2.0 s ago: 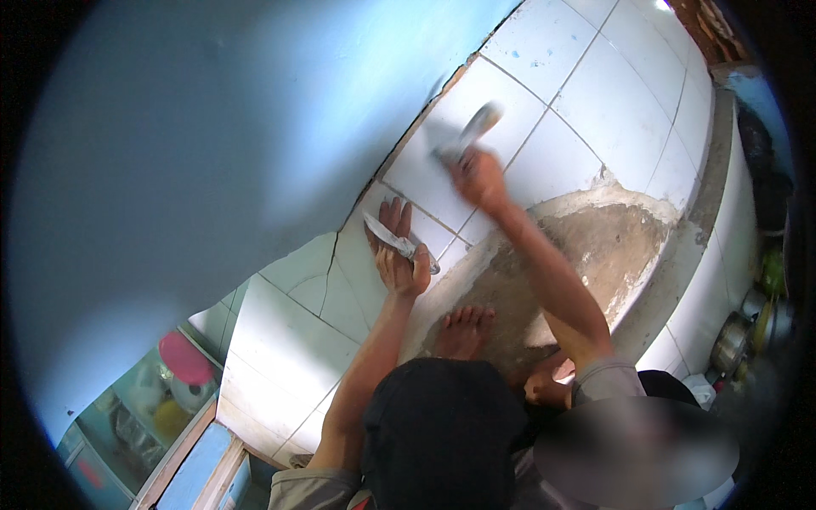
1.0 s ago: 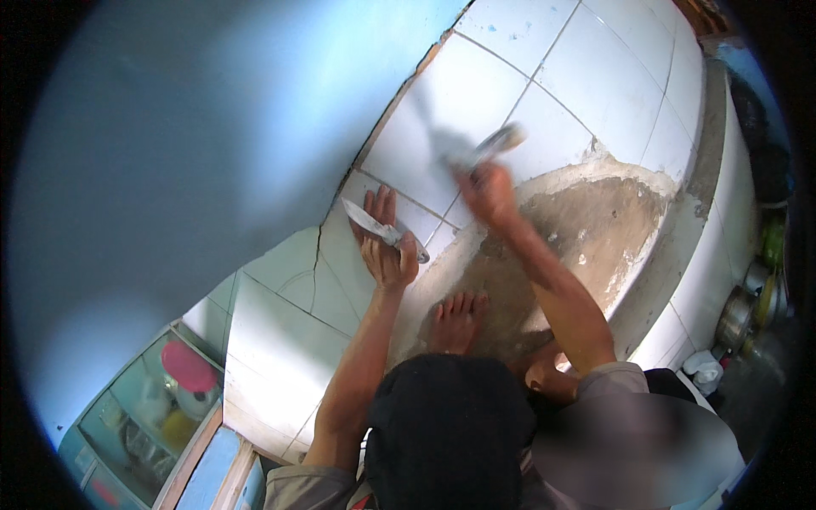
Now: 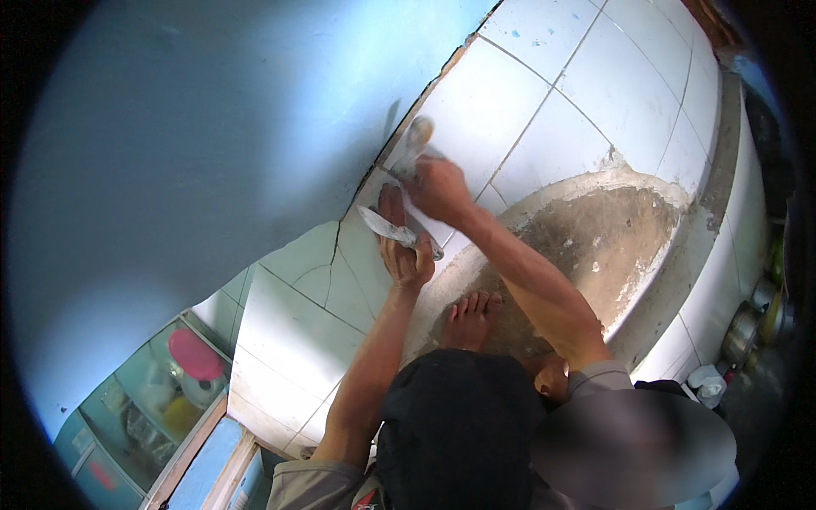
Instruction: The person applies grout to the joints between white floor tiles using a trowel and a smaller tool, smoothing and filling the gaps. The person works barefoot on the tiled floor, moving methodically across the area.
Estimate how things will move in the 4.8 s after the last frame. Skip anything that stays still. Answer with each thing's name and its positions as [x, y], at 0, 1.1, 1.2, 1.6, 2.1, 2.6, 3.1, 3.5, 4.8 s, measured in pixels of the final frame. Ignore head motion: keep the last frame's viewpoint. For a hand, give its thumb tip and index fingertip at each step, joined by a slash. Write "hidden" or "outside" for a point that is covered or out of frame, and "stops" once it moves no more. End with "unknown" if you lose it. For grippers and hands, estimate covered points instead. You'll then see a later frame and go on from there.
metal putty scraper with wooden handle: [411, 152] [488, 185] [470, 200] [472, 170] [516, 179] [541, 115] [556, 96] [556, 69] [587, 108]
knife with pale blade: [400, 235] [398, 234] [399, 233] [394, 235] [424, 207] [497, 101] stops
left hand: [425, 232]/[395, 194] [423, 232]/[396, 190] [424, 229]/[398, 187] [420, 233]/[395, 192] [454, 207]/[448, 170] [513, 115]/[508, 84] [520, 117]/[505, 82] [519, 112]/[499, 78] [515, 114]/[499, 79]
right hand: [407, 167]/[418, 167] [463, 196]/[466, 188] [452, 208]/[456, 199] [453, 190]/[464, 194] [518, 177]/[514, 153] [550, 105]/[545, 80] [555, 83]/[549, 59] [559, 61]/[548, 41] [587, 120]/[582, 96]

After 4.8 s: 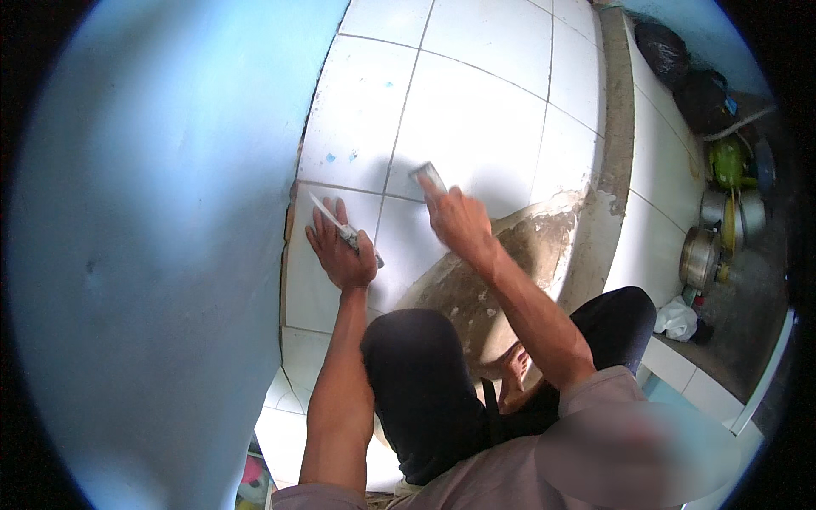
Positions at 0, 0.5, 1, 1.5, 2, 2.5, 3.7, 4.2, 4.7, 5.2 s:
metal putty scraper with wooden handle: [431, 182] [423, 122] [430, 129] [439, 130] [464, 107] [449, 124] [473, 132] [489, 82] [508, 102] [492, 170]
right hand: [434, 197]/[423, 169] [433, 145]/[417, 123] [439, 142]/[426, 121] [451, 135]/[434, 116] [470, 129]/[454, 108] [458, 134]/[442, 113] [474, 146]/[471, 119] [486, 112]/[485, 92] [501, 133]/[501, 106] [489, 190]/[485, 157]

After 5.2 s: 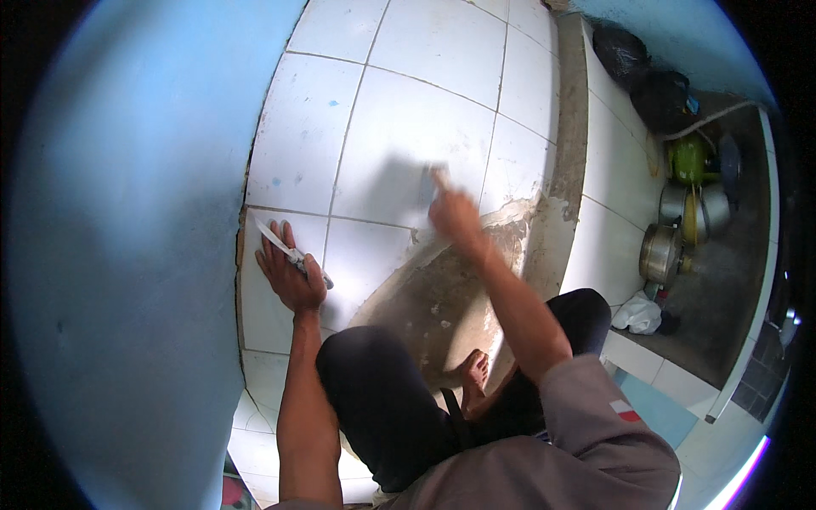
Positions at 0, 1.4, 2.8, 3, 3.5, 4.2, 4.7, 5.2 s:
metal putty scraper with wooden handle: [436, 182] [415, 165] [472, 141] [469, 181] [478, 153] [487, 115] [454, 160] [360, 231]
right hand: [433, 203]/[429, 170] [412, 190]/[406, 163] [473, 162]/[467, 153] [469, 177]/[464, 164] [477, 168]/[472, 150] [483, 130]/[486, 135] [446, 182]/[443, 161] [362, 239]/[351, 218]

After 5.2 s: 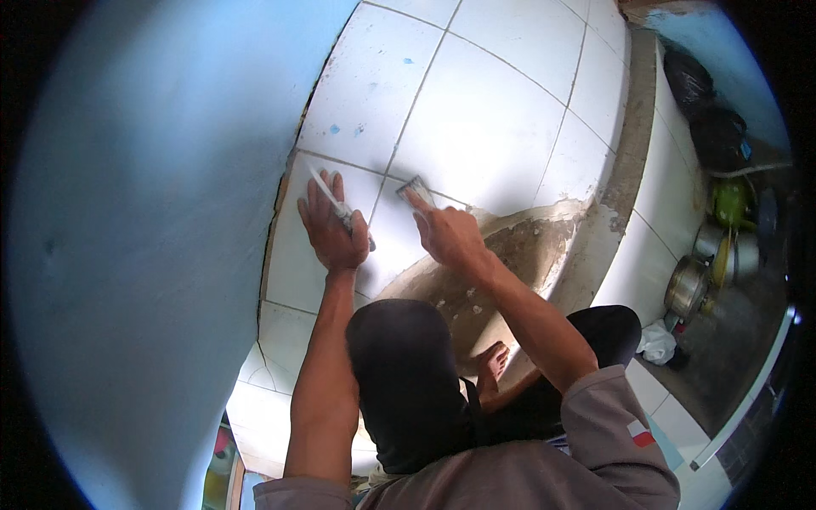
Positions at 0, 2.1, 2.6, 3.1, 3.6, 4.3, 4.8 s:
metal putty scraper with wooden handle: [418, 196] [415, 70] [398, 88] [411, 77] [435, 41] [399, 28] [361, 13]
knife with pale blade: [342, 210] [349, 212] [345, 208] [335, 226] [341, 236] [338, 224] [330, 220]
left hand: [358, 211]/[336, 175] [365, 219]/[341, 177] [364, 213]/[340, 175] [353, 225]/[331, 193] [354, 229]/[335, 200] [351, 218]/[330, 190] [349, 217]/[327, 187]
right hand: [419, 205]/[411, 181] [422, 90]/[409, 72] [396, 115]/[390, 99] [421, 85]/[401, 73] [449, 52]/[435, 48] [407, 39]/[398, 37] [383, 31]/[386, 35]

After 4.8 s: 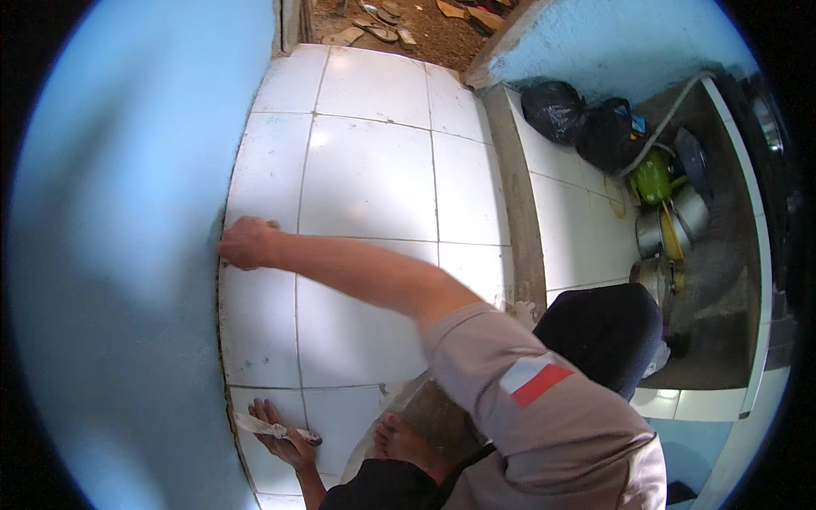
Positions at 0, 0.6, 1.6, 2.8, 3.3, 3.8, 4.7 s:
metal putty scraper with wooden handle: [224, 245] [242, 251] [231, 240] [275, 253] [246, 245] [233, 253] [274, 269]
right hand: [248, 255]/[253, 255] [248, 256]/[252, 256] [249, 238]/[247, 239] [280, 258]/[274, 260] [258, 244]/[255, 247] [253, 254]/[244, 258] [280, 275]/[274, 271]

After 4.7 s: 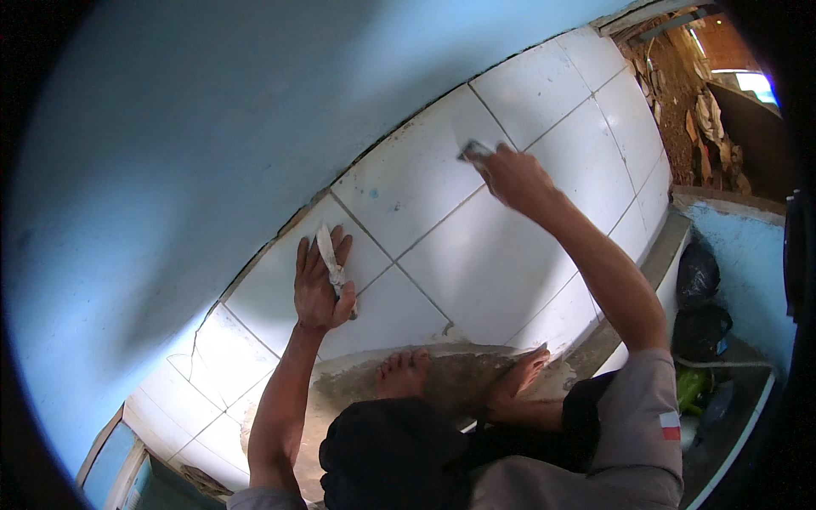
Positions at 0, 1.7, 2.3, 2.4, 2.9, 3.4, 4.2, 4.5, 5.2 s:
metal putty scraper with wooden handle: [476, 153] [436, 121] [470, 172] [447, 145] [423, 140] [434, 164] [428, 178] [404, 178] [389, 180]
right hand: [478, 163]/[471, 154] [440, 131]/[435, 122] [474, 179]/[459, 169] [463, 162]/[445, 150] [444, 165]/[427, 151] [442, 181]/[428, 165] [441, 198]/[423, 181] [420, 199]/[401, 181] [406, 207]/[390, 187]

